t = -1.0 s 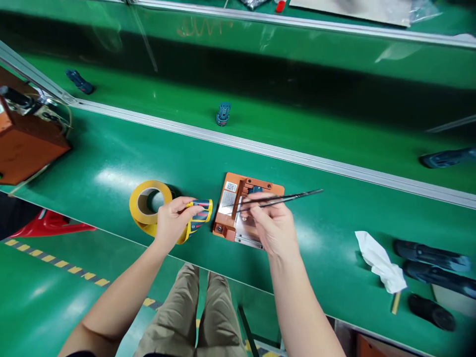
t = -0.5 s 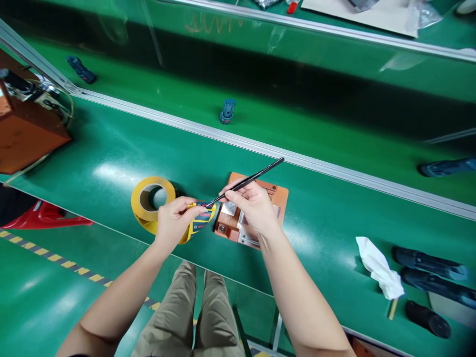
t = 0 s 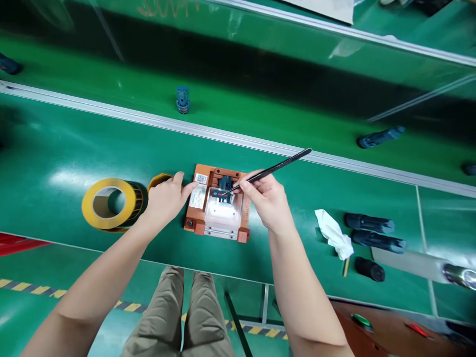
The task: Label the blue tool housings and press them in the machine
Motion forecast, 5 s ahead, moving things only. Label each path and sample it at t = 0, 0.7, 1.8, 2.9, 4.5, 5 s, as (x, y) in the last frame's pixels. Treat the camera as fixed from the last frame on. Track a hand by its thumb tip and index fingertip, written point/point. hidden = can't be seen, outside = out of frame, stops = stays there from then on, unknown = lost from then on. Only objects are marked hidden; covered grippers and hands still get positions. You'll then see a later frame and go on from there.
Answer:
black tweezers: (269, 171) (271, 174) (327, 176) (266, 194) stops
clear hinged jig cover: (223, 213) (223, 213) (223, 213) (217, 249) (217, 299) (217, 299)
left hand: (193, 183)/(181, 174) (214, 235)/(220, 220) (231, 230)/(234, 195) (206, 249)/(209, 227) unknown
right hand: (240, 182)/(242, 181) (248, 184)/(248, 183) (292, 175)/(290, 172) (235, 206)/(223, 200) unknown

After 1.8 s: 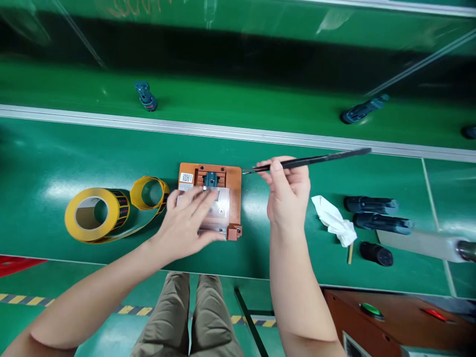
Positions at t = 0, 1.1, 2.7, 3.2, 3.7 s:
black tweezers: (306, 161) (256, 186) stops
clear hinged jig cover: (216, 210) (209, 250) (202, 305) (202, 305) hidden
left hand: (218, 229)/(217, 191) (196, 251)/(194, 229) unknown
right hand: (271, 164)/(271, 161) (220, 203)/(208, 198) unknown

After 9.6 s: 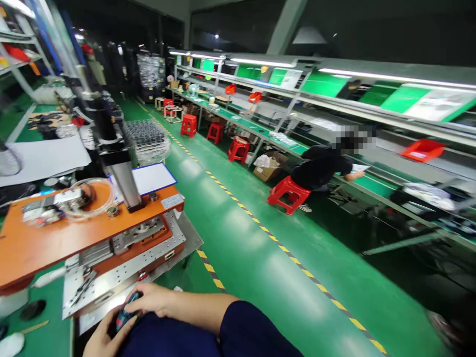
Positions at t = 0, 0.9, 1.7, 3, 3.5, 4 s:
blue tool housing: (128, 310) (127, 308) (138, 296) (133, 287) (131, 254) hidden
blue tool housing: hidden hidden hidden hidden (152, 231) (187, 236)
right hand: (120, 316)/(128, 302) (123, 307)/(127, 299) (136, 292)/(138, 287) (156, 240)/(153, 234) (156, 235)/(154, 227) (189, 241)/(190, 235)

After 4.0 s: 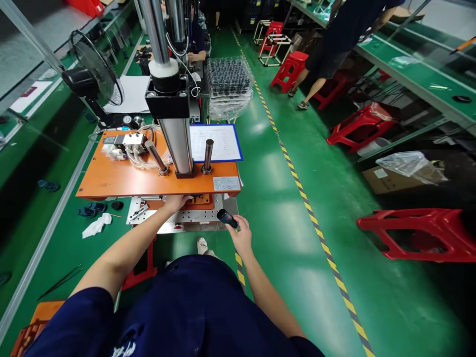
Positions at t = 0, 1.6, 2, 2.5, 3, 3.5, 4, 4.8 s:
clear hinged jig cover: (75, 344) (75, 344) (75, 344) (75, 344) (75, 344) (75, 344) (75, 344) (58, 336)
blue tool housing: (228, 219) (121, 283) outside outside stops
blue tool housing: outside outside outside outside outside outside outside (52, 333)
left hand: (191, 196)/(191, 193) (142, 282)/(141, 262) outside outside outside outside/(14, 346) outside outside
right hand: (228, 223)/(232, 218) (133, 277)/(135, 268) (70, 308)/(80, 297) (74, 311)/(90, 301) unknown

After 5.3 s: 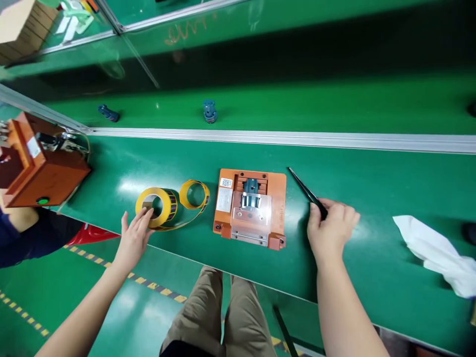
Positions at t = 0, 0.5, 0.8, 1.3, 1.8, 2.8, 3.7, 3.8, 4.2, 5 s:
black tweezers: (307, 192) (309, 193) (309, 193) (364, 181) (243, 158) (303, 174) (302, 176) (301, 176) (329, 169) (319, 190)
yellow label roll: (155, 206) (149, 213) stops
clear hinged jig cover: (251, 215) (251, 215) (251, 215) (251, 215) (251, 215) (251, 215) (251, 215) (251, 215) (251, 215) (247, 260)
left hand: (158, 227)/(157, 211) (186, 200)/(190, 191) (198, 168)/(199, 159) (197, 172)/(193, 162) (197, 188)/(195, 190) (224, 201)/(221, 192) (251, 240)/(259, 220) (251, 238)/(259, 215) (259, 236)/(261, 207) (245, 282)/(252, 268)
right hand: (313, 206)/(317, 202) (313, 206)/(318, 203) (315, 206)/(319, 203) (333, 201)/(329, 195) (222, 169)/(223, 165) (275, 187)/(276, 186) (274, 189)/(275, 187) (274, 189)/(275, 187) (299, 178)/(297, 174) (284, 214)/(275, 197)

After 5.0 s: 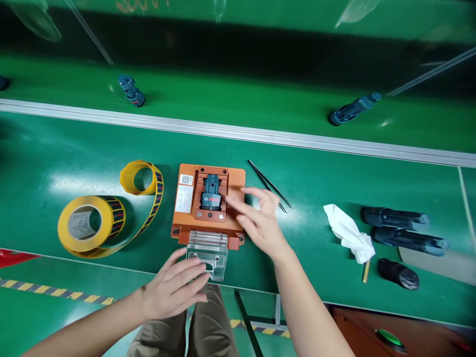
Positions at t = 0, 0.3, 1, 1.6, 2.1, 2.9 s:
left hand: (202, 287)/(209, 271) (200, 250)/(202, 229) (195, 251)/(198, 231) unknown
right hand: (241, 210)/(233, 193) (222, 215)/(208, 206) (200, 210)/(217, 193) unknown

